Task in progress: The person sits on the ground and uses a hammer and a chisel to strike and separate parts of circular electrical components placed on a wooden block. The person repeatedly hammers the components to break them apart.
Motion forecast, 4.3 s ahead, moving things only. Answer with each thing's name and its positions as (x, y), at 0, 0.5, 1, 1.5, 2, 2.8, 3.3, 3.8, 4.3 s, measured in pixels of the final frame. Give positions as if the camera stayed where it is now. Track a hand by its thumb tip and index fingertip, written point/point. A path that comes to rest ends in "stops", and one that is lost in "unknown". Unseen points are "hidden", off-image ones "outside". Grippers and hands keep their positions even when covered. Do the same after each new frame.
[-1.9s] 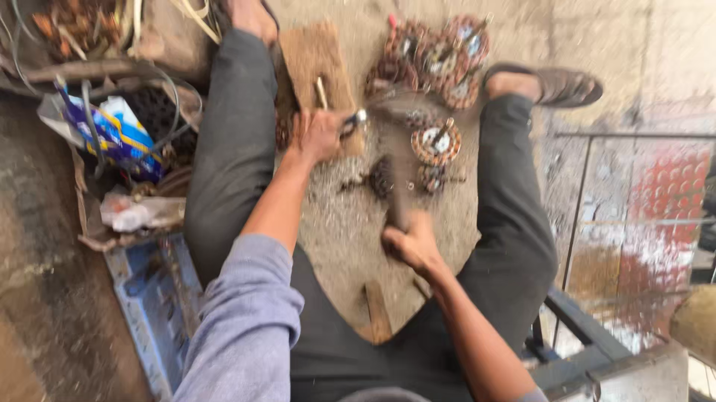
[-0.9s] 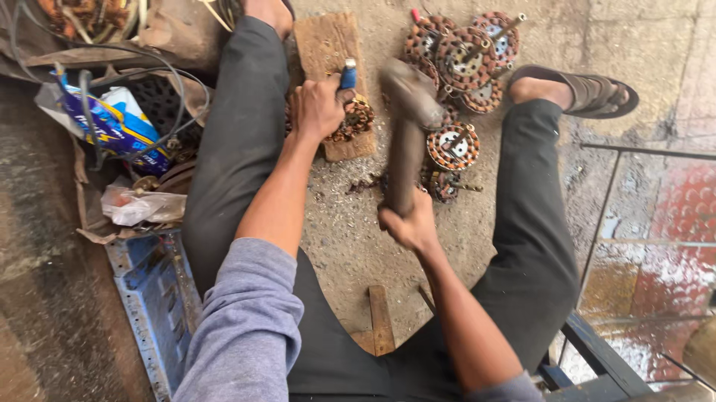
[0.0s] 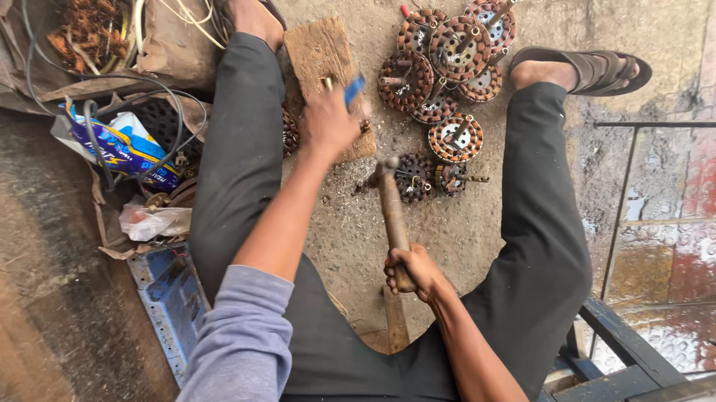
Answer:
ball-peen hammer with wooden handle: (394, 221) (381, 208) (377, 209) (376, 207) (378, 208) (378, 209) (377, 208) (392, 205) (401, 183)
chisel with blue grip: (351, 94) (316, 117) (353, 98) (346, 100) (348, 103) (348, 104) (348, 105) (350, 112) (351, 118)
left hand: (355, 108)/(339, 111) (338, 130)/(323, 123) (357, 101)/(355, 95) (356, 109)/(351, 99) (359, 110)/(351, 106) (360, 110)/(353, 104) (360, 111)/(351, 106) (357, 113)/(355, 104) (353, 120)/(357, 105)
right hand: (389, 258)/(392, 260) (379, 241)/(379, 242) (374, 245)/(377, 247) (375, 244)/(378, 247) (376, 244)/(378, 246) (376, 245)/(379, 246) (376, 245)/(379, 245) (389, 243)/(392, 246) (406, 250)/(410, 247)

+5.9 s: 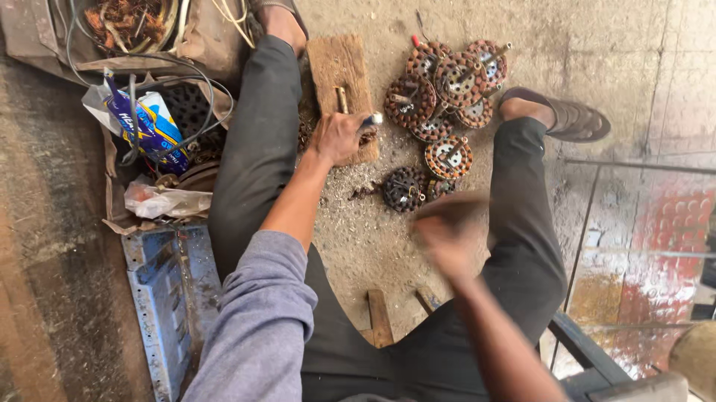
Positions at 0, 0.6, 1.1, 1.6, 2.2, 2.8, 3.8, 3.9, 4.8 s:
ball-peen hammer with wooden handle: (459, 208) (411, 200) (403, 200) (410, 236) (408, 160) (404, 235) (424, 158) (516, 153) (420, 184)
chisel with blue grip: (369, 123) (348, 109) (355, 101) (327, 83) (358, 111) (339, 94) (364, 110) (362, 114) (362, 116)
left hand: (368, 124)/(369, 113) (354, 109)/(351, 106) (348, 112)/(345, 106) (339, 86)/(338, 90) (359, 112)/(358, 103) (352, 99)/(348, 101) (356, 109)/(361, 100) (353, 111)/(360, 103) (359, 117)/(362, 110)
right hand: (434, 230)/(458, 224) (415, 273)/(419, 272) (404, 253)/(409, 252) (407, 272)/(407, 272) (393, 228)/(399, 230) (404, 269)/(402, 273) (440, 233)/(440, 226) (494, 259)/(484, 253) (417, 242)/(417, 238)

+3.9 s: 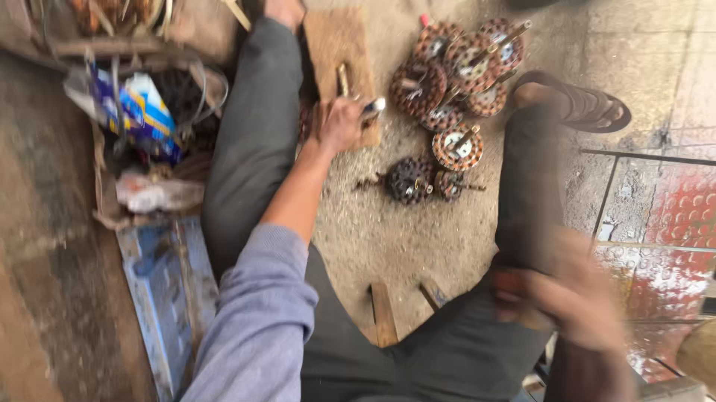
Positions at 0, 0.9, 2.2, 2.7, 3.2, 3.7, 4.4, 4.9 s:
ball-peen hammer with wooden handle: (539, 162) (429, 186) (397, 133) (393, 243) (404, 247) (403, 244) (390, 236) (347, 192)
chisel with blue grip: (370, 111) (370, 112) (356, 97) (358, 66) (372, 99) (377, 108) (363, 98) (344, 136)
left hand: (361, 107)/(368, 98) (367, 113)/(370, 106) (359, 101)/(350, 106) (366, 73)/(361, 63) (372, 121)/(362, 105) (369, 120)/(368, 107) (350, 105)/(351, 99) (338, 139)/(325, 124)
right hand: (510, 272)/(499, 265) (423, 246)/(423, 242) (401, 198)/(401, 189) (390, 291)/(387, 282) (399, 278)/(402, 287) (400, 277)/(404, 283) (389, 267)/(393, 269) (351, 210)/(358, 211)

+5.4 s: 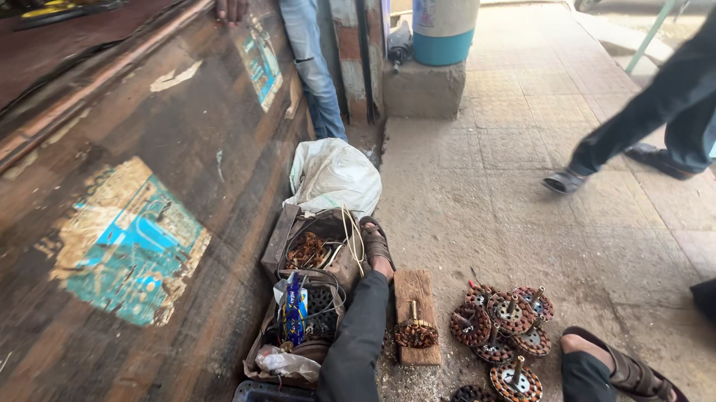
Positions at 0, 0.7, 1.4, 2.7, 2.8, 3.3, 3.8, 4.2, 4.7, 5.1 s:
ball-peen hammer with wooden handle: (448, 399) outside (481, 401) (476, 393) (475, 391) (478, 395) (472, 392) stops
chisel with blue grip: (422, 308) (421, 287) (431, 281) (439, 310) (443, 308) (430, 295) (433, 301) stops
copper-wound fan stator with shaft: (415, 333) (415, 333) (415, 333) (440, 335) (440, 332) (442, 335) stops
left hand: (409, 303)/(396, 294) (426, 289)/(418, 286) (431, 288)/(428, 282) (436, 333)/(431, 313) (443, 332)/(436, 311) (444, 311)/(436, 298) (451, 312)/(440, 304) (448, 316)/(438, 309) stops

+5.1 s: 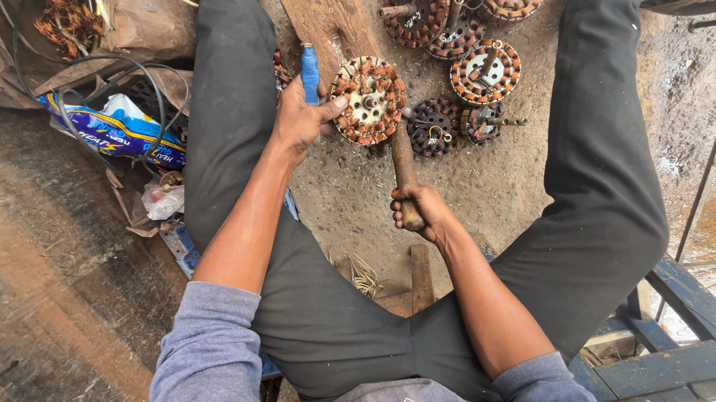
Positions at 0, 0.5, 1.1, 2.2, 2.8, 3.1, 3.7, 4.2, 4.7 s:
chisel with blue grip: (311, 87) (317, 89) (319, 85) (319, 80) (316, 78) (334, 60) (335, 70) (297, 52) (317, 53)
copper-wound fan stator with shaft: (367, 102) (374, 109) (377, 105) (381, 104) (376, 102) (364, 80) (362, 92) stops
left hand: (346, 100)/(324, 92) (348, 104)/(331, 93) (352, 109)/(332, 92) (351, 112)/(332, 91) (353, 101)/(333, 83) (353, 94)/(336, 66) (337, 104)/(326, 82) (316, 53)/(309, 57) (328, 50)/(333, 45)

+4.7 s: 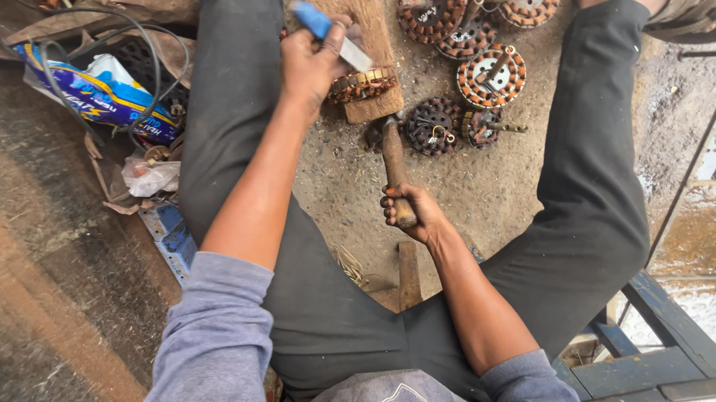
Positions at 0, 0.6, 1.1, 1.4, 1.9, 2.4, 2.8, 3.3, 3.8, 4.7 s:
ball-peen hammer with wooden handle: (395, 170) (398, 170) (406, 169) (478, 175) (447, 199) (434, 213) (582, 143) outside (413, 230) (425, 194)
chisel with blue grip: (331, 36) (362, 61) (367, 74) (371, 75) (360, 55) (365, 55) (377, 90) (387, 83) (343, 38) (355, 53)
left hand: (344, 34)/(348, 30) (378, 72)/(376, 62) (377, 70)/(373, 60) (378, 76)/(378, 60) (374, 69)/(370, 57) (375, 68)/(371, 58) (380, 85)/(378, 76) (384, 81)/(381, 79) (365, 54)/(355, 58) (367, 66)/(359, 63)
right hand: (392, 193)/(389, 190) (393, 191)/(392, 189) (402, 191)/(396, 193) (447, 278)/(452, 243) (435, 267)/(436, 254) (426, 241)/(422, 244) (450, 286)/(463, 283) (462, 287)/(485, 260) (409, 266)/(409, 267) (424, 243)/(424, 242)

